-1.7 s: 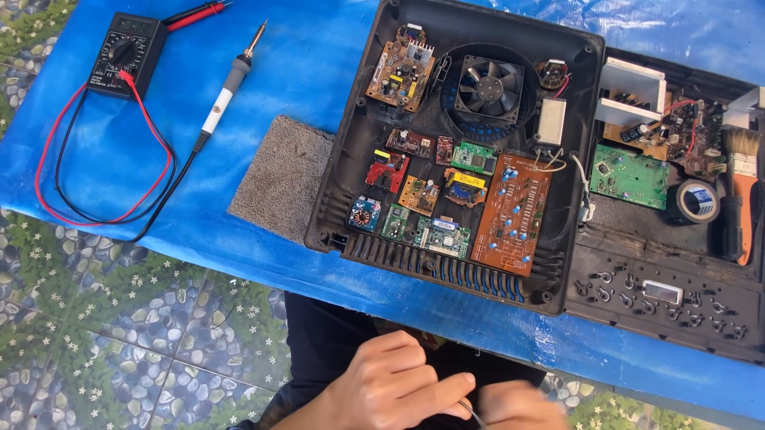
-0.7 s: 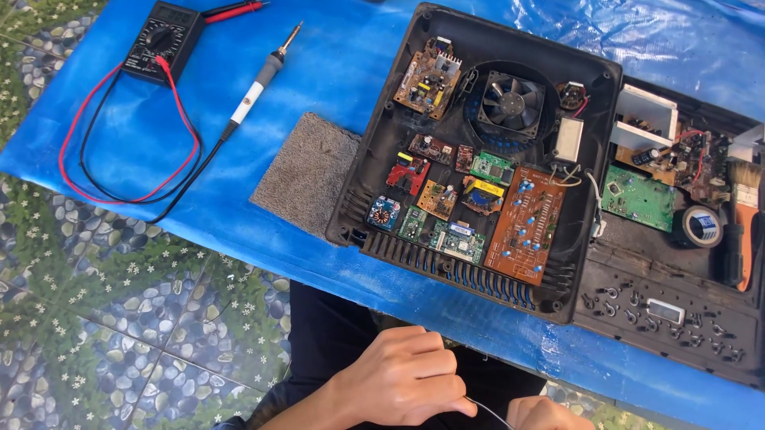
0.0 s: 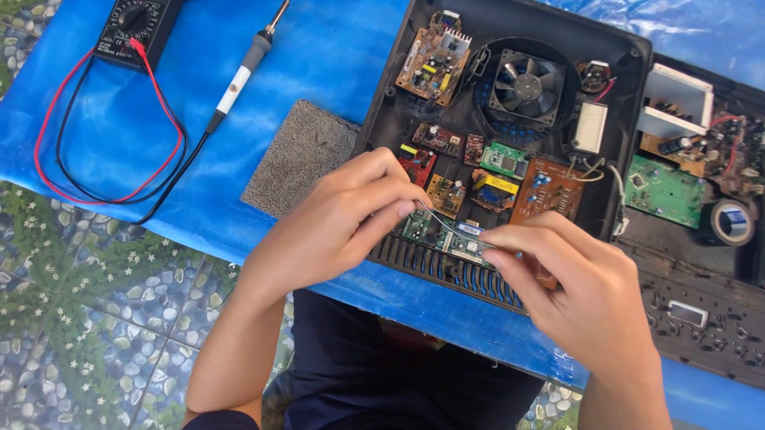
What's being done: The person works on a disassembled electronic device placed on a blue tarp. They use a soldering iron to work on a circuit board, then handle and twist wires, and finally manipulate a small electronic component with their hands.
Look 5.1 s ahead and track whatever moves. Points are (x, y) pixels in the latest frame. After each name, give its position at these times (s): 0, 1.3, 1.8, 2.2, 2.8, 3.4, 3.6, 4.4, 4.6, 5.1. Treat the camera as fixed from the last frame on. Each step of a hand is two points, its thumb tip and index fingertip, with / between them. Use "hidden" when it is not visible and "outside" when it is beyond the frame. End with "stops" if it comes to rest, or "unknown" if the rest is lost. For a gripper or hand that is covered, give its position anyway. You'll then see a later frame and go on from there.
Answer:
short thin wire: (452, 229) (401, 202) (400, 203) (400, 202) (402, 208) (401, 211) (400, 210) (403, 204) stops
left hand: (410, 210)/(431, 209) (362, 183)/(367, 183) (366, 183)/(370, 183) (364, 183)/(371, 183) (369, 183)/(372, 185) (371, 192)/(371, 195) (371, 194)/(372, 197) (382, 213)/(380, 190) (382, 224)/(374, 202) (369, 211)/(369, 219)
right hand: (489, 254)/(487, 245) (437, 193)/(436, 190) (433, 199)/(434, 196) (431, 200)/(432, 197) (434, 200)/(435, 197) (432, 201)/(433, 200) (433, 199)/(428, 198) (438, 195)/(427, 193) (436, 197)/(427, 194) (441, 196)/(434, 194)

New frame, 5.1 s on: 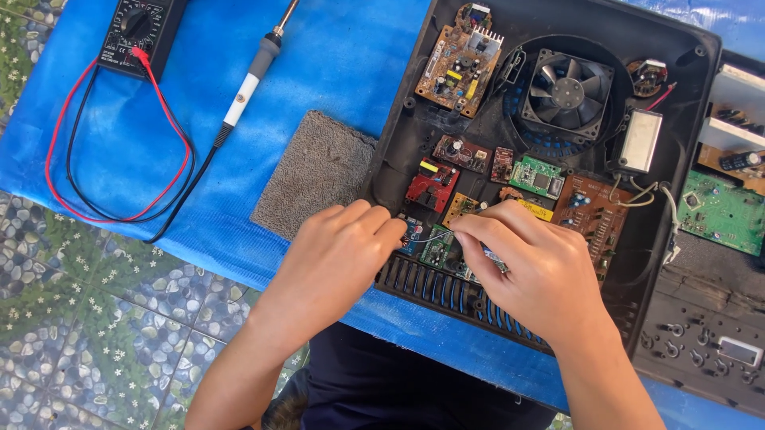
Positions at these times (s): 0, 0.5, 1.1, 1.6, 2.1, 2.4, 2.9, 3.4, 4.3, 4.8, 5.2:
left hand: (385, 239)/(385, 250) (367, 232)/(405, 228) (391, 240)/(415, 228) (381, 240)/(409, 233) (368, 246)/(400, 237) (370, 244)/(411, 229) (385, 238)/(389, 241) (395, 241)/(386, 258) (395, 262)/(410, 246) (405, 254)/(401, 252) (390, 246)/(396, 257)

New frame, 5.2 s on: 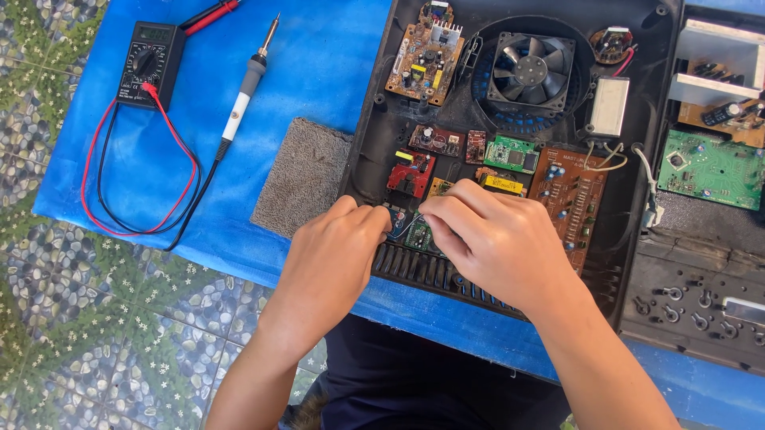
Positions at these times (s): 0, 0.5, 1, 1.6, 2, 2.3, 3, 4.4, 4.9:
short thin wire: (403, 232) (403, 232) (403, 231) (403, 226) (402, 225) (404, 224) (406, 220) hidden (464, 389)
small blue circuit board with copper coil: (398, 222) (398, 222) (398, 222) (398, 222) (398, 222) (398, 222) (399, 224) (455, 352) (486, 362)
left hand: (368, 232)/(374, 242) (359, 240)/(374, 242) (373, 233)/(376, 246) (384, 242)/(378, 240) (380, 241)/(377, 241) (380, 237)/(379, 240) (389, 238)/(389, 228) (423, 398)/(428, 392) outside/(465, 393)
right hand: (433, 209)/(431, 212) (433, 210)/(431, 213) (432, 210)/(429, 213) (434, 206)/(430, 212) (433, 209)/(431, 210) (434, 209)/(432, 212) (434, 209)/(432, 213) (463, 381)/(452, 344) (509, 384)/(499, 353)

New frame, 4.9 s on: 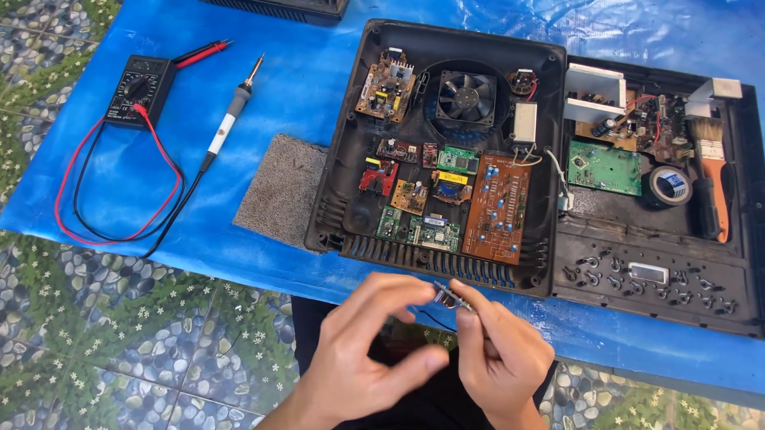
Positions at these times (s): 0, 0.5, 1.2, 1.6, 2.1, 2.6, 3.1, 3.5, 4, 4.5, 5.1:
short thin wire: (433, 319) (451, 319) (456, 324) (445, 318) (446, 317) (456, 324) (456, 321) (454, 318) (449, 321) (453, 331) (459, 332)
small blue circuit board with copper coil: (449, 297) (459, 310) (462, 315) (457, 311) (462, 312) (466, 313) (465, 296) (465, 289) (453, 291) (458, 307) (455, 306)
left hand: (440, 348)/(432, 292) (434, 313)/(438, 307) (442, 319)/(438, 309) (445, 319)/(429, 306) (440, 318)/(424, 326) (447, 319)/(436, 318) (440, 309)/(439, 301) (437, 301)/(436, 297) (434, 300)/(432, 304) (441, 319)/(435, 323) (445, 319)/(443, 319)
right hand: (467, 308)/(458, 286) (474, 317)/(472, 295) (477, 328)/(472, 301) (473, 322)/(470, 297) (478, 323)/(476, 302) (481, 322)/(478, 297) (486, 314)/(479, 288) (487, 307)/(474, 290) (472, 310)/(460, 291) (482, 322)/(470, 311) (479, 316)/(468, 314)

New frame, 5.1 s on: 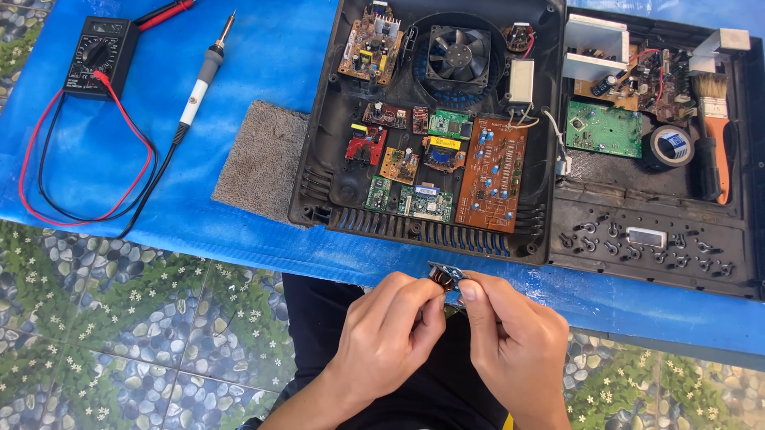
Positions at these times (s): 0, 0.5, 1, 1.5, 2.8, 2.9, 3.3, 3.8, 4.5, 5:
short thin wire: (452, 305) (455, 302) (450, 301) (439, 304) (445, 292) (444, 295) (444, 291) (441, 289) (429, 287) (447, 297)
small blue circuit board with copper coil: (447, 278) (453, 279) (445, 281) (438, 287) (448, 277) (450, 281) (444, 276) (442, 275) (448, 279) (421, 278)
left hand: (437, 292)/(435, 292) (441, 296)/(439, 289) (435, 297)/(433, 291) (422, 297)/(416, 292) (428, 287)/(422, 285) (429, 284)/(427, 281) (427, 284)/(426, 284) (427, 280)/(424, 287) (438, 293)/(429, 256) (426, 301)/(410, 261)
right hand: (472, 288)/(461, 286) (477, 285)/(467, 292) (467, 287)/(462, 304) (463, 292)/(454, 302) (474, 289)/(463, 292) (479, 288)/(467, 295) (467, 287)/(458, 291) (467, 280)/(456, 295) (476, 279)/(463, 303) (462, 298)/(463, 296)

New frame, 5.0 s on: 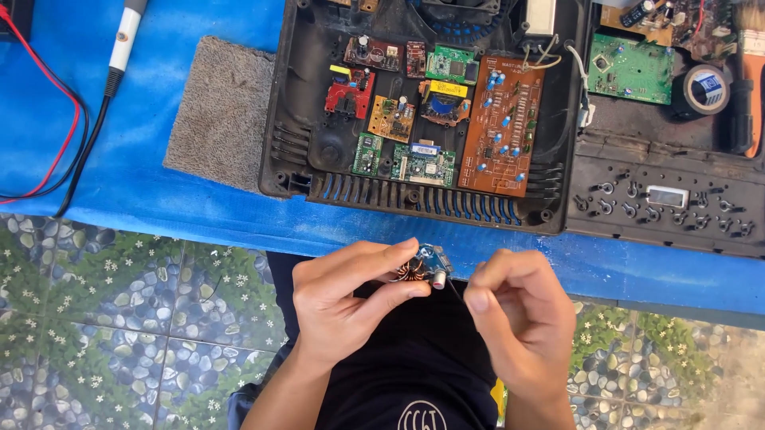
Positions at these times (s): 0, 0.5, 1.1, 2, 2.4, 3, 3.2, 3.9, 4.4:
small blue circuit board with copper coil: (423, 266) (427, 277) (431, 285) (428, 284) (425, 282) (451, 315) (448, 328) (453, 347) (459, 342)
left hand: (429, 291)/(410, 247) (433, 305)/(410, 259) (438, 307)/(421, 271) (435, 303)/(417, 275) (429, 306)/(410, 266) (415, 324)/(410, 306) (410, 324)/(410, 316) (417, 352)/(418, 344) (420, 352)/(417, 347)
right hand: (473, 291)/(474, 287) (490, 327)/(486, 316) (464, 297)/(438, 286) (456, 293)/(435, 294) (455, 306)/(473, 273) (443, 338)/(454, 284) (432, 344)/(451, 297) (435, 347)/(451, 314) (445, 348)/(456, 303)

